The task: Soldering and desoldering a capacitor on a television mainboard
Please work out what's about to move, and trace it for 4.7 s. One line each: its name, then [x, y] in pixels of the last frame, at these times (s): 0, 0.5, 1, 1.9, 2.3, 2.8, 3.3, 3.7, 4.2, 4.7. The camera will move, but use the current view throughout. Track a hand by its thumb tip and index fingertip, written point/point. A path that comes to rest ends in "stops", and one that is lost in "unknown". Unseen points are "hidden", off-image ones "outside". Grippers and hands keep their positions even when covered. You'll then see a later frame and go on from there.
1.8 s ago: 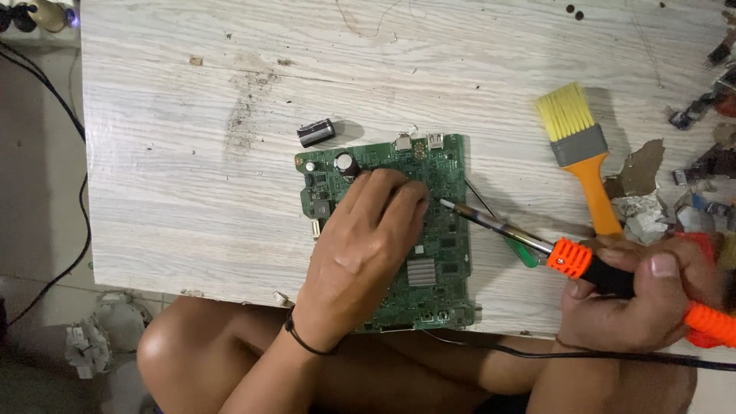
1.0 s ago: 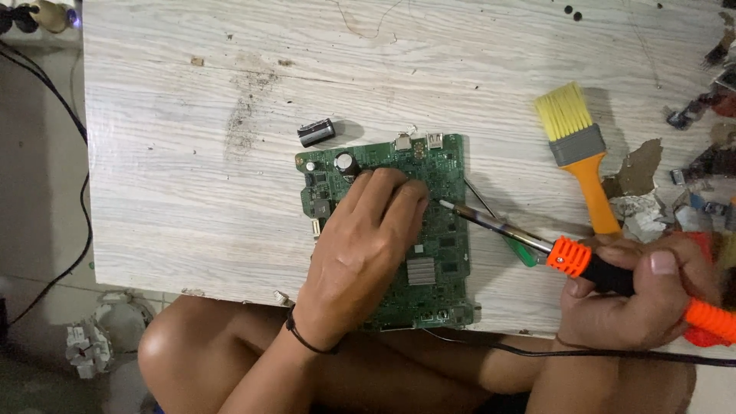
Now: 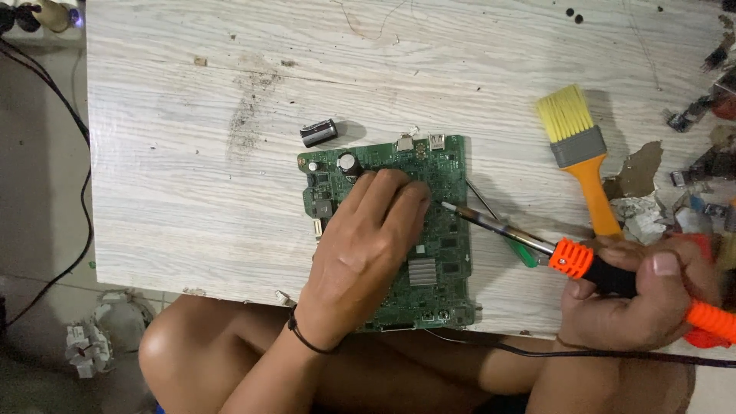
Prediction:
orange and black soldering iron: [573, 260] [573, 259] [570, 257] [578, 243] [576, 242] [575, 242] [583, 241] [579, 239] [579, 239] [575, 258]

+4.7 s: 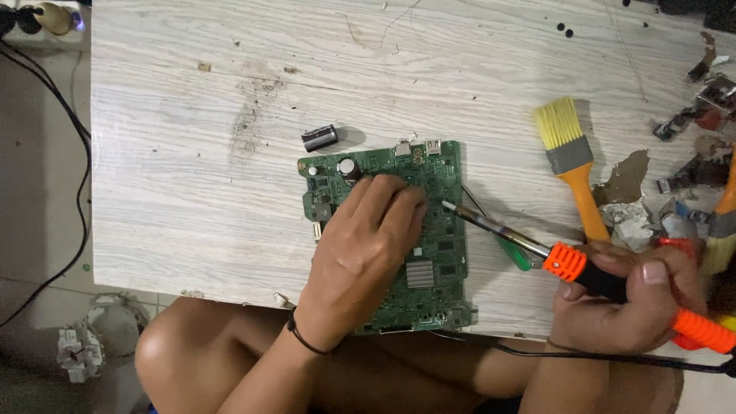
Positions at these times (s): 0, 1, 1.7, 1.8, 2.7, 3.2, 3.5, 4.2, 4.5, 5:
right hand: [656, 275]/[627, 280] [647, 271]/[614, 278] [641, 270]/[610, 279] [641, 267]/[608, 279] [640, 272]/[617, 280] [645, 269]/[615, 280] stops

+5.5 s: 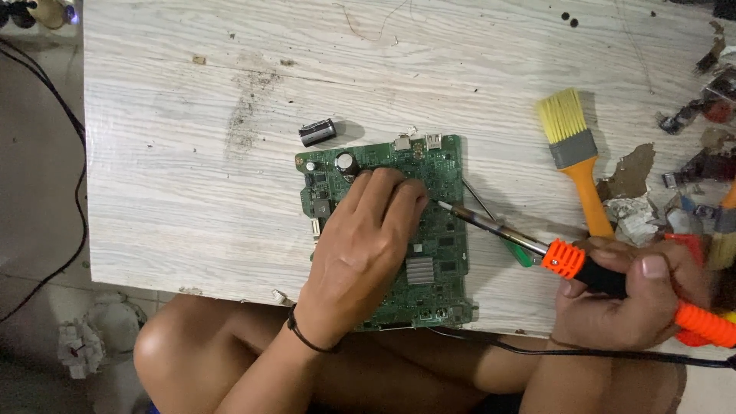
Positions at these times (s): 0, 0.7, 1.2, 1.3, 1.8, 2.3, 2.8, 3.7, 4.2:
orange and black soldering iron: [565, 259] [563, 258] [571, 255] [574, 256] [581, 249] [587, 245] [587, 243] [591, 240] [590, 238]
black cylindrical capacitor: [317, 132] [317, 132] [317, 132] [317, 132] [317, 132] [317, 132] [317, 132] [267, 120] [266, 136]
left hand: [420, 202]/[419, 190] [421, 206]/[423, 192] [421, 203]/[421, 192] [418, 205]/[420, 194] [408, 232]/[406, 218] [392, 231]/[388, 230] [410, 222]/[400, 213] [265, 129]/[279, 105] [255, 149]/[272, 115]
right hand: [654, 268]/[629, 275] [653, 269]/[625, 285] [666, 270]/[639, 276] [675, 269]/[648, 268] [679, 266]/[645, 271] [686, 261]/[653, 270] [684, 261]/[647, 267] [687, 258]/[655, 261] [690, 254]/[653, 264]

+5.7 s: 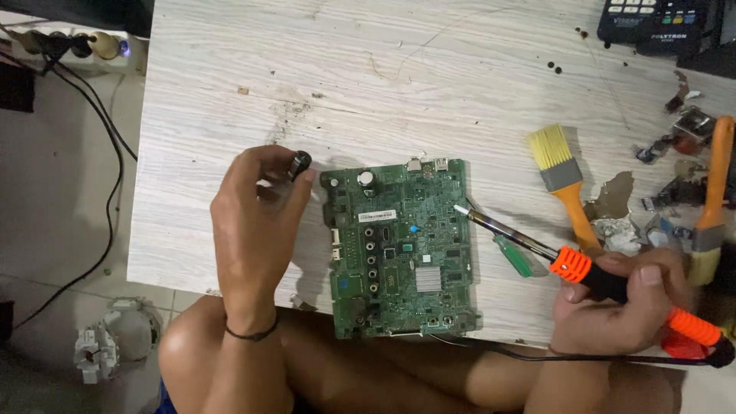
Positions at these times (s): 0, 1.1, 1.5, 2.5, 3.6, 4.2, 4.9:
orange and black soldering iron: [572, 266] [501, 267] [477, 257] [477, 252] [474, 251] [473, 250] [480, 249]
black cylindrical capacitor: [298, 166] [297, 149] stops
left hand: [315, 178]/[292, 159] [360, 178]/[351, 157] [361, 178]/[350, 157] [362, 177]/[357, 158] [363, 179]/[358, 160] [362, 178]/[357, 160] [361, 184]/[358, 163]
right hand: [653, 277]/[624, 289] [563, 282]/[547, 275] [533, 272]/[524, 270] [532, 264]/[523, 264] [527, 260]/[521, 265] [526, 258]/[519, 263] [536, 261]/[525, 264]

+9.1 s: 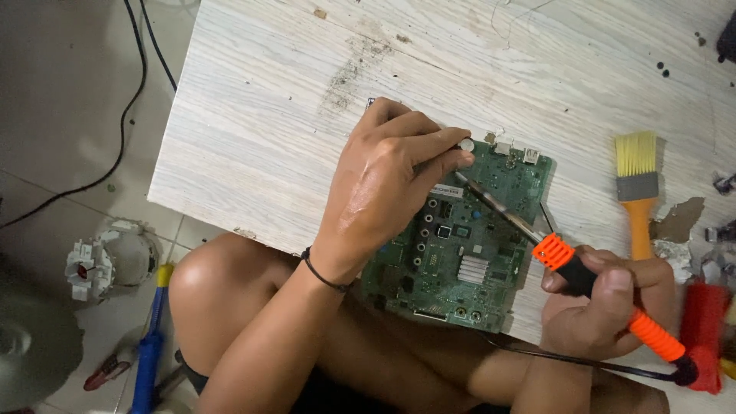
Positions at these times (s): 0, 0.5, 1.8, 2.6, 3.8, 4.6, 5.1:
right hand: [619, 274]/[605, 277] [621, 273]/[602, 277] [617, 275]/[600, 276] [623, 278]/[610, 280] [622, 278]/[608, 281] [626, 276]/[618, 282] [629, 280]/[619, 283]

